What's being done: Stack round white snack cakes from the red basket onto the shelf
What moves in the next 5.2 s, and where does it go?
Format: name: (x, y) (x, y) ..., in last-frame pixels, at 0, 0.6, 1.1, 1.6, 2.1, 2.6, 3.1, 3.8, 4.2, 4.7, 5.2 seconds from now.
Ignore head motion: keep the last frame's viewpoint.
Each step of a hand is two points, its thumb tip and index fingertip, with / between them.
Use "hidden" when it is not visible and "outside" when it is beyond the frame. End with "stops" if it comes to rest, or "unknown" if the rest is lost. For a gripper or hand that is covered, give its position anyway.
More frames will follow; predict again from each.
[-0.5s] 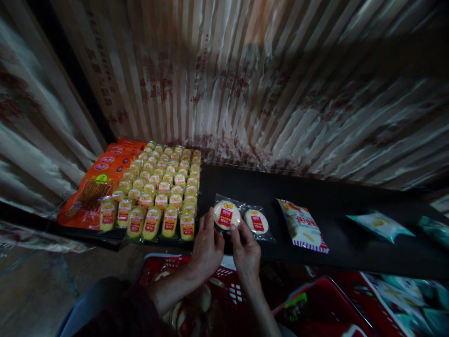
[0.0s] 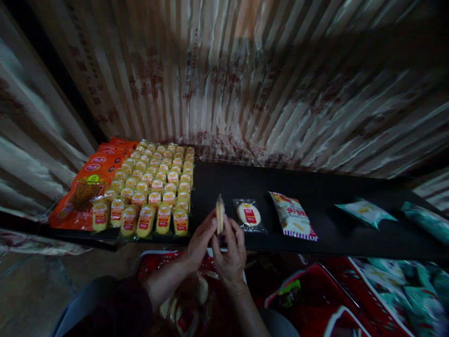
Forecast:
round white snack cake in clear wrapper: (220, 216) (214, 213) (220, 210) (220, 208) (216, 204) (215, 197) (214, 191) (213, 179) (210, 172) (209, 166) (207, 163)
left hand: (215, 218)/(222, 212) (210, 212)/(220, 216) (218, 221)/(215, 207) (217, 223)/(210, 204) (213, 222)/(204, 201) (211, 214)/(206, 196) (213, 203)/(206, 189) (209, 188)/(210, 184) (212, 179)/(209, 176) (211, 173)/(206, 170) (211, 169)/(206, 165)
right hand: (217, 233)/(223, 215) (206, 235)/(217, 218) (223, 228)/(231, 214) (226, 222)/(231, 210) (224, 213)/(224, 207) (222, 205)/(222, 201) (221, 198)/(221, 195) (219, 187)/(220, 184) (216, 180)/(217, 178) (215, 174)/(215, 171) (213, 170)/(214, 167)

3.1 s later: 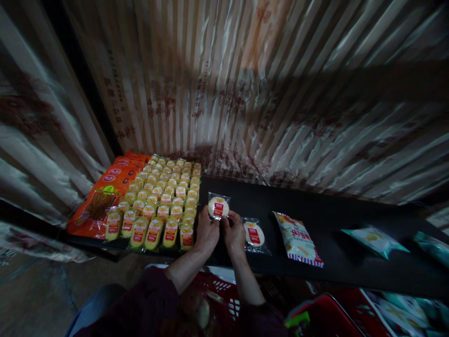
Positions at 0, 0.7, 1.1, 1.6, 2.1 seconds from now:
round white snack cake in clear wrapper: (218, 208) (218, 196) (216, 188) (214, 182) (213, 179)
left hand: (217, 221)/(211, 206) (214, 205)/(215, 200) (217, 195)/(214, 192) (216, 190)/(212, 186) (216, 186)/(211, 181)
right hand: (225, 215)/(226, 212) (224, 204)/(224, 201) (221, 197)/(221, 194) (220, 191)/(220, 188) (218, 186)/(219, 183)

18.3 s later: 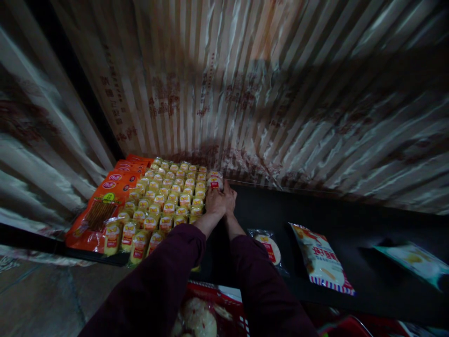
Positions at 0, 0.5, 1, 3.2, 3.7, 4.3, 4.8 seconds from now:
right hand: (219, 191)/(221, 181) (219, 193)/(223, 183) (222, 215)/(218, 207) unknown

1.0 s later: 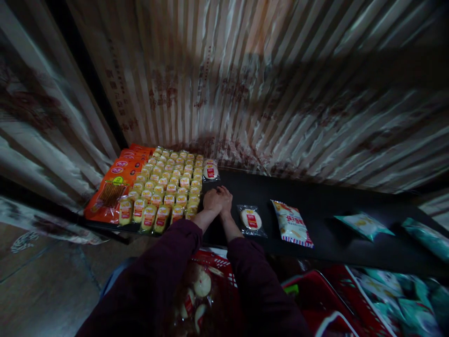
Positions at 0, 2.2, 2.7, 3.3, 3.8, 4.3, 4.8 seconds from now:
round white snack cake in clear wrapper: hidden hidden hidden (187, 294) (188, 297) (189, 300) (185, 304)

